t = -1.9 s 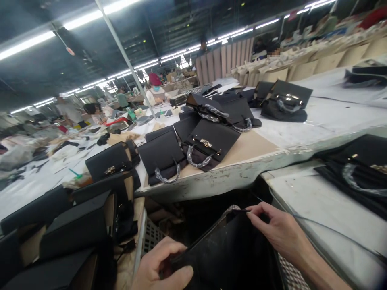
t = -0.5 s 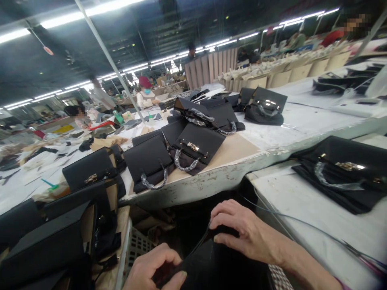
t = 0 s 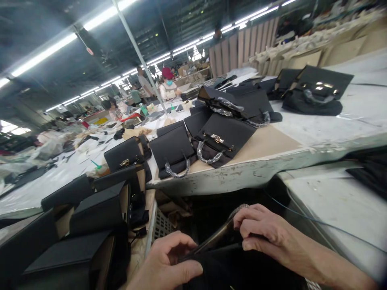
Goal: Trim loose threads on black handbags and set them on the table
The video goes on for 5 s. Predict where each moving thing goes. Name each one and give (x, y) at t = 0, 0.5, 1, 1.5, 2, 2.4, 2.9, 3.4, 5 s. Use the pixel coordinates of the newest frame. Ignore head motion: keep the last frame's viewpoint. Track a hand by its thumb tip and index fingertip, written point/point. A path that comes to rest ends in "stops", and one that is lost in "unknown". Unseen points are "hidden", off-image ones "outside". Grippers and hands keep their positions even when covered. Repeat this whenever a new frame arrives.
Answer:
unfinished black handbag: (233, 266) (241, 267) (241, 261) (241, 254) (240, 257) (227, 256) (249, 246) (250, 243) (280, 260)
left hand: (199, 267)/(199, 257) (200, 251)/(200, 259) (203, 243)/(207, 238) unknown
right hand: (240, 241)/(251, 247) (239, 232)/(249, 238) (240, 228)/(247, 233) (239, 221)/(244, 226) (236, 221)/(242, 224) (234, 223)/(238, 225) (257, 221)/(260, 223) (257, 218)/(259, 223) unknown

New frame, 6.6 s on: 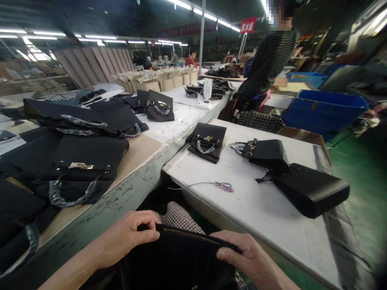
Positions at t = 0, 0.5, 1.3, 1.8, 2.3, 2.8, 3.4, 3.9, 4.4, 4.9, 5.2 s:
unfinished black handbag: (178, 262) (180, 260) (167, 254) (166, 255) (168, 260) (173, 266) (163, 259) (161, 258) (147, 258) (139, 264) (144, 263)
left hand: (160, 232)/(147, 239) (159, 233)/(152, 246) (160, 226)/(152, 234) (158, 228)/(150, 237) (157, 228)/(150, 239) (158, 231)/(154, 238) (158, 236)/(150, 244) (158, 229)/(151, 236) (147, 236)/(137, 229) (138, 240)/(136, 241) (140, 236)/(137, 241)
right hand: (216, 249)/(205, 241) (216, 241)/(209, 241) unknown

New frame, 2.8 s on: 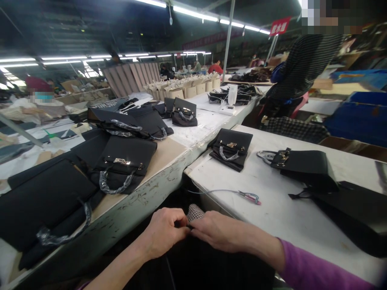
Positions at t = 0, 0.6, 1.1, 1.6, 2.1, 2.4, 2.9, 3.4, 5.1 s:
unfinished black handbag: (203, 266) (194, 256) (192, 254) (179, 251) (173, 254) (176, 255) (175, 253) (170, 258) (170, 253)
left hand: (187, 229)/(183, 234) (188, 233)/(182, 239) (187, 227)/(181, 232) (177, 231)/(169, 223) (170, 233)/(169, 234) (172, 230)/(169, 234) (169, 230)/(174, 231) (160, 237)/(174, 231) (148, 275)/(156, 260)
right hand: (196, 232)/(200, 242) (203, 238)/(205, 248) (195, 234)/(202, 240) (194, 235)/(198, 246) (190, 237)/(185, 249) (186, 234)/(182, 245) (183, 230)/(190, 235) (179, 231)/(180, 245) (219, 219)/(214, 218)

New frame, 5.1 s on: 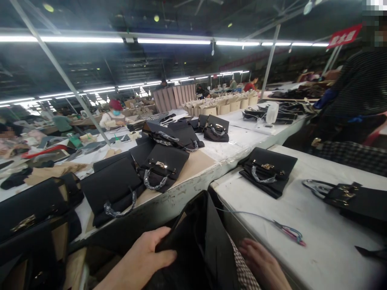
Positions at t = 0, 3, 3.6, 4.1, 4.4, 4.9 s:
unfinished black handbag: (198, 248) (187, 257) (183, 267) (192, 256) (196, 254) (199, 250)
left hand: (181, 257)/(186, 250) (156, 277)/(161, 263) (143, 275)/outside (161, 254)/(163, 247) (176, 241)/(177, 244) (185, 232)/(187, 235)
right hand: (246, 240)/(240, 239) (206, 221)/(208, 227) (203, 219)/(206, 224) (204, 219)/(207, 226) (207, 220)/(210, 227) (209, 220)/(211, 226)

